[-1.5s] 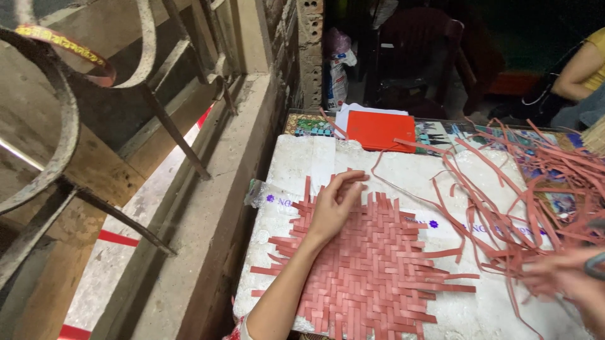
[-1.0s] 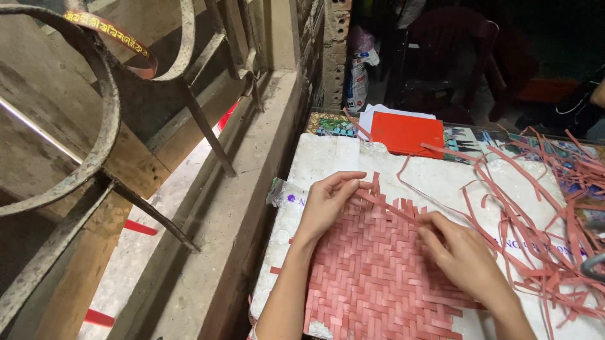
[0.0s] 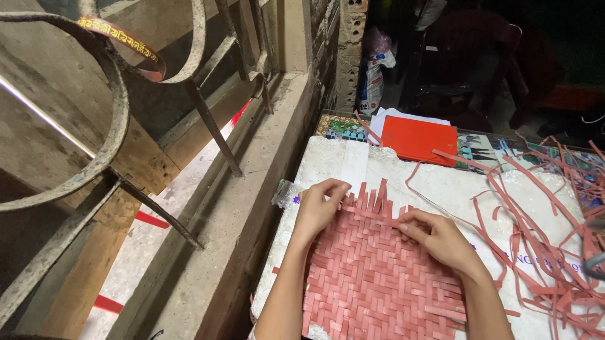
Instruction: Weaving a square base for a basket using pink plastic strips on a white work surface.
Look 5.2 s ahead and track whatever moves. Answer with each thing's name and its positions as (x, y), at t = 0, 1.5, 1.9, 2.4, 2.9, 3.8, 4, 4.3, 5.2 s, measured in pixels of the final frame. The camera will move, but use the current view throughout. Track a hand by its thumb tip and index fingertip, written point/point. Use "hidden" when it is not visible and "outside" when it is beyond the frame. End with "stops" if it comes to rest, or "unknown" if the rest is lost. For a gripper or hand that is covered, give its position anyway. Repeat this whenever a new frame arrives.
short pink plastic strip: (371, 215) (378, 212) (376, 210) (386, 199) (384, 202) (391, 196) (390, 197) (387, 199) (375, 210)
left hand: (346, 188)/(352, 189) (332, 180)/(332, 187) (341, 201)/(334, 187) (345, 208)/(347, 197) (345, 207)/(352, 203) (353, 212)/(353, 209) (355, 213)/(354, 208) (357, 217)/(355, 204) (357, 214)/(365, 214)
right hand: (402, 229)/(393, 226) (400, 222)/(396, 221) (399, 223)/(396, 226) (405, 217)/(401, 224) (402, 218)/(399, 226) (407, 215)/(398, 223) (407, 214)/(398, 223) (404, 215)/(398, 224) (393, 219)/(387, 223)

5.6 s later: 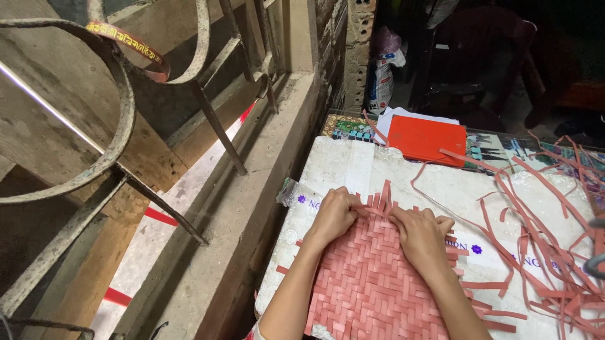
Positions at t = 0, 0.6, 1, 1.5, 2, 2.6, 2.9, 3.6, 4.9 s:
left hand: (358, 215)/(367, 217) (343, 171)/(362, 196) (334, 170)/(354, 191) (353, 194)/(355, 195) (353, 196)/(358, 189) (352, 191)/(359, 187) (353, 192)/(356, 188) (351, 204)/(359, 198) (352, 186)/(351, 192)

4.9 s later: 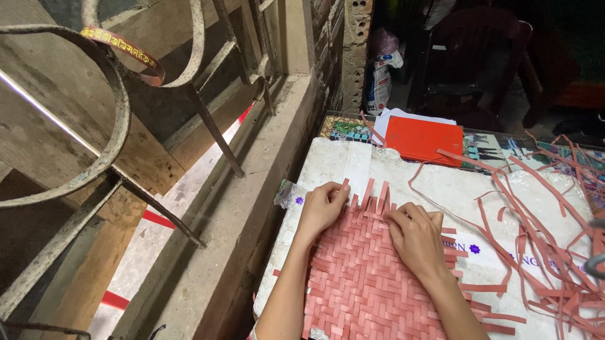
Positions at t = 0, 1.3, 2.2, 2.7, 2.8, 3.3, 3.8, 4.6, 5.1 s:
short pink plastic strip: (375, 215) (373, 218) (370, 218) (367, 218) (367, 218) (367, 219) (366, 219) (387, 226) (381, 219)
left hand: (349, 187)/(348, 194) (347, 181)/(344, 195) (332, 173)/(341, 192) (345, 212)/(338, 193) (344, 213)/(339, 193) (343, 216)/(338, 197) (345, 217)/(337, 183) (364, 225)/(379, 229) (364, 223)/(374, 226)
right hand: (391, 221)/(387, 220) (382, 223)/(379, 220) (380, 224)/(376, 221) (375, 228)/(370, 220) (376, 229)/(370, 220) (376, 229)/(370, 223) (376, 230)/(370, 217) (452, 250)/(456, 230) (392, 220)/(385, 210)

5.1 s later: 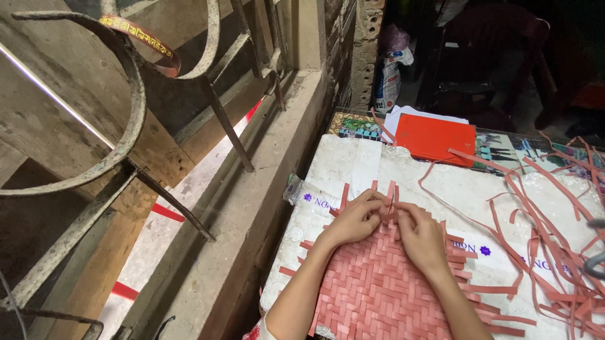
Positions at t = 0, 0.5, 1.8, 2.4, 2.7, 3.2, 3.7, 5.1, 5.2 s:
short pink plastic strip: (390, 216) (392, 218) (389, 221) (387, 226) (386, 227) (386, 228) (385, 228) (402, 225) (402, 226)
left hand: (373, 219)/(383, 222) (374, 221)/(383, 222) (377, 216)/(385, 209) (384, 241)/(373, 210) (385, 246)/(372, 211) (380, 247)/(372, 219) (380, 246)/(372, 218) (393, 229)/(409, 226) (395, 226)/(408, 226)
right hand: (402, 217)/(395, 207) (395, 218)/(390, 212) (397, 228)/(398, 203) (393, 229)/(396, 217) (393, 230)/(395, 220) (392, 233)/(395, 229) (393, 232)/(394, 227) (442, 201)/(425, 206) (431, 207)/(427, 203)

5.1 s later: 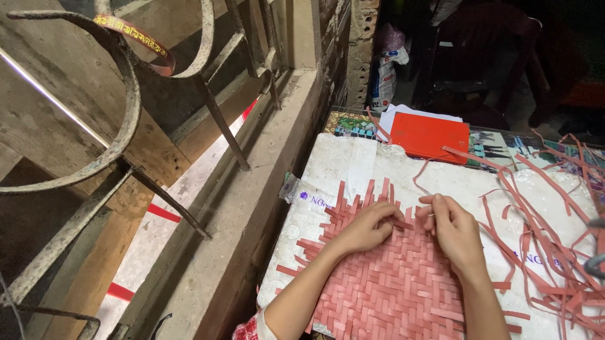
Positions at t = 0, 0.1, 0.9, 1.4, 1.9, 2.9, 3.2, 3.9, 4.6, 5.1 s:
short pink plastic strip: (397, 222) (397, 223) (394, 218) (397, 223) (404, 227) (402, 228) (401, 228) (415, 226) (424, 228) (421, 226)
left hand: (388, 225)/(404, 222) (390, 223)/(402, 222) (387, 218)/(396, 219) (394, 220)/(398, 218) (405, 243)/(400, 211) (405, 250)/(392, 220) (403, 249)/(393, 218) (397, 240)/(395, 209) (415, 229)/(431, 225) (415, 223)/(421, 230)
right hand: (435, 197)/(419, 203) (425, 203)/(421, 200) (406, 225)/(403, 208) (409, 233)/(399, 225) (420, 236)/(419, 226) (416, 240)/(416, 228) (416, 239)/(415, 231) (452, 221)/(449, 219) (444, 219)/(446, 236) (431, 223)/(429, 218)

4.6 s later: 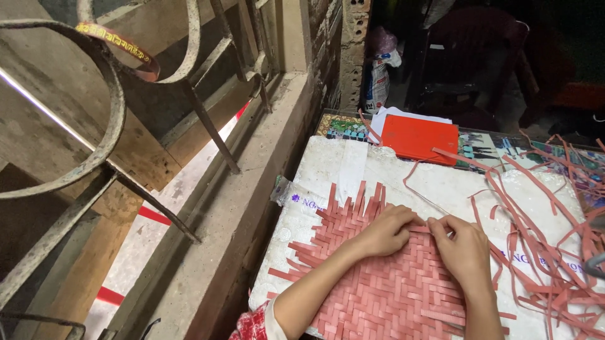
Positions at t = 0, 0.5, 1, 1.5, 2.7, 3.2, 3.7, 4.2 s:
short pink plastic strip: (414, 229) (411, 226) (408, 225) (409, 227) (415, 231) (415, 231) (384, 228) (384, 228)
left hand: (405, 229)/(420, 225) (404, 223)/(409, 230) (400, 219)/(406, 229) (404, 226)/(414, 224) (414, 253)/(402, 230) (415, 254)/(403, 229) (342, 208)/(353, 208) (352, 253)/(359, 213)
right hand: (432, 219)/(435, 236) (420, 223)/(418, 218) (414, 226)/(414, 227) (413, 236)/(411, 228) (429, 231)/(436, 241) (428, 232)/(432, 241) (403, 242)/(408, 227) (400, 246)/(409, 232)

